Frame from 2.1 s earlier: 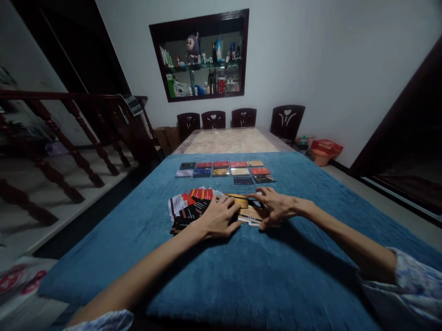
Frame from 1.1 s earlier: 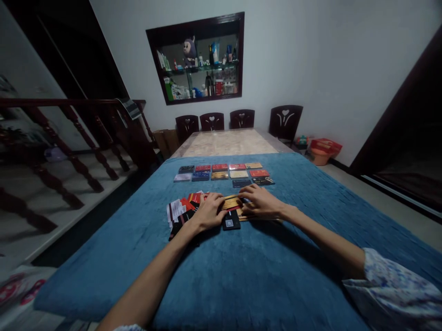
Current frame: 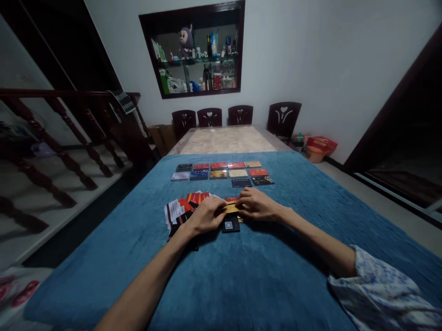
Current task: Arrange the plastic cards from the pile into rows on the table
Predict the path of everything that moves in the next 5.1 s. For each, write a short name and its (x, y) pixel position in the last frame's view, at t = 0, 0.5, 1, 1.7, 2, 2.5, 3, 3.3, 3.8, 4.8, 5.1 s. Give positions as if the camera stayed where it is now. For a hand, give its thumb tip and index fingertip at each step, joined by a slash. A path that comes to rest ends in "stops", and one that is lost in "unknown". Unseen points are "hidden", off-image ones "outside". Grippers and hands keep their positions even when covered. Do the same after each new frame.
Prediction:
gold plastic card: (231, 207) (228, 203) (230, 199) (230, 193) (228, 198) (228, 203) (228, 200) (228, 196) (222, 190) (218, 172) (218, 173)
left hand: (224, 214)/(228, 211) (216, 202)/(221, 204) (214, 201)/(220, 202) (216, 201)/(220, 197) (213, 201)/(220, 189) (218, 208)/(229, 199) (217, 203)/(225, 196) (218, 204)/(225, 191) (213, 199)/(219, 187) (212, 178)/(214, 175) (212, 179)/(213, 177)
right hand: (239, 212)/(236, 210) (237, 200)/(234, 202) (240, 201)/(238, 204) (237, 198)/(235, 199) (240, 198)/(234, 198) (237, 200)/(232, 199) (238, 208)/(229, 195) (233, 206)/(228, 191) (230, 198)/(229, 189) (224, 179)/(225, 174) (224, 179)/(224, 174)

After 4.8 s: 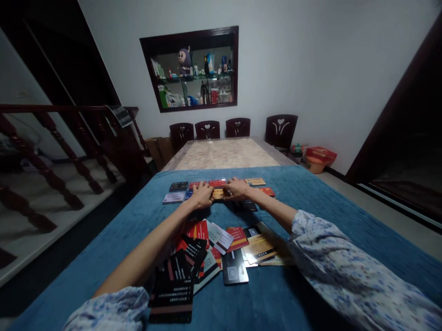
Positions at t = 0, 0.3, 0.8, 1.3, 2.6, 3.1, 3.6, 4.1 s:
left hand: (211, 200)/(213, 196) (211, 200)/(213, 197) (209, 200)/(212, 198) (207, 201)/(213, 197) (213, 234)/(215, 234) (219, 244)/(220, 240) (215, 249)/(230, 228) (209, 241)/(218, 229)
right hand: (225, 200)/(225, 194) (225, 200)/(224, 194) (227, 200)/(226, 197) (227, 199)/(226, 197) (227, 222)/(221, 218) (225, 225)/(219, 221) (227, 237)/(226, 229) (229, 250)/(223, 232)

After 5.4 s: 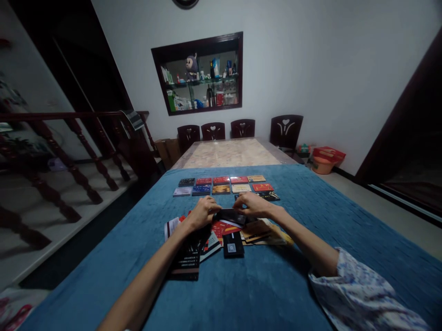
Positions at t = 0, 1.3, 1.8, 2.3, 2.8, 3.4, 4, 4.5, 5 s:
silver-gray plastic card: (229, 214) (226, 204) (226, 203) (224, 202) (217, 202) (201, 202) (183, 193) stops
left hand: (215, 213)/(223, 214) (214, 210)/(220, 203) (217, 212)/(220, 199) (215, 211)/(219, 199) (206, 211)/(213, 200) (192, 210)/(198, 200) (176, 201)/(181, 193) (174, 197)/(180, 192) (175, 198)/(180, 195)
right hand: (238, 210)/(237, 215) (237, 207)/(228, 198) (236, 208)/(229, 195) (232, 210)/(229, 197) (225, 211)/(225, 202) (209, 208)/(210, 200) (191, 199)/(192, 192) (190, 194)/(190, 190) (189, 196)/(191, 191)

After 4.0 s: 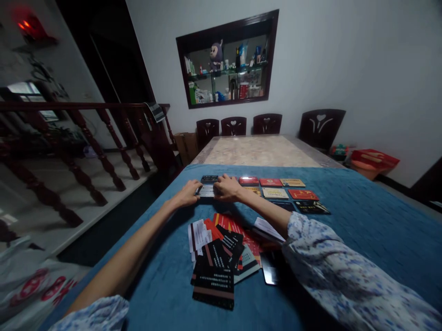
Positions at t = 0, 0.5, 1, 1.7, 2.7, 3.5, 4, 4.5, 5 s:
red plastic card with yellow stripes: (225, 223) (225, 223) (225, 223) (225, 223) (225, 223) (244, 224) (243, 225) (241, 223) (241, 220)
left hand: (198, 198)/(204, 189) (196, 193)/(201, 188) (196, 194)/(202, 192) (196, 195)/(202, 193) (206, 204)/(217, 200) (237, 227)/(243, 222) (231, 220)/(242, 215) (230, 219)/(236, 219) (230, 220)/(238, 218)
right hand: (215, 198)/(216, 190) (213, 192)/(213, 187) (212, 194)/(213, 188) (211, 192)/(209, 189) (233, 205)/(230, 201) (248, 219)/(244, 216) (238, 228)/(245, 222) (243, 229)/(248, 226) (248, 225)/(250, 226)

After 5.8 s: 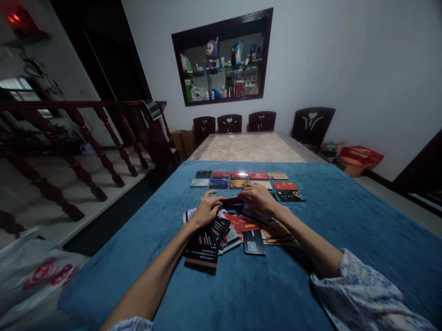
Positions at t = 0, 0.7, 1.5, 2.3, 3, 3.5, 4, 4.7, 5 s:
red plastic card with yellow stripes: (231, 201) (233, 202) (231, 200) (231, 198) (231, 198) (232, 197) (234, 197) (238, 185) (238, 177)
left hand: (218, 205)/(227, 200) (221, 205)/(227, 199) (220, 198)/(225, 196) (219, 197)/(223, 195) (219, 200)/(225, 192) (223, 205)/(228, 190) (226, 205)/(231, 192) (226, 191)/(234, 183) (226, 182)/(234, 177)
right hand: (239, 196)/(240, 201) (246, 198)/(239, 198) (243, 199)/(235, 189) (242, 202)/(234, 190) (244, 201)/(235, 190) (245, 202)/(238, 191) (245, 201)/(240, 192) (248, 190)/(246, 186) (248, 183)/(246, 178)

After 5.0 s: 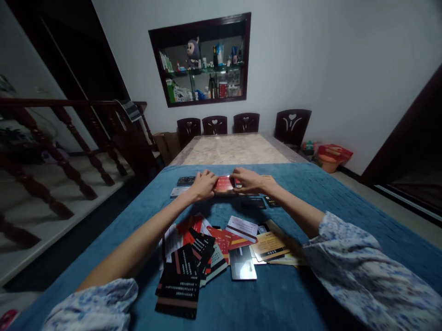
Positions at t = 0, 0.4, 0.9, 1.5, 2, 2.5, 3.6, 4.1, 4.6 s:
left hand: (211, 191)/(219, 184) (215, 184)/(219, 181) (217, 182)/(219, 181) (217, 184)/(219, 183) (216, 184)/(219, 181) (214, 191)/(221, 185) (228, 228)/(238, 223) (232, 231)/(238, 227) (232, 230)/(239, 225)
right hand: (234, 190)/(232, 184) (233, 183)/(232, 180) (234, 182)/(231, 178) (235, 183)/(233, 181) (234, 184)/(233, 179) (236, 186)/(232, 184) (248, 238)/(247, 228) (251, 242)/(246, 230) (256, 232)/(249, 230)

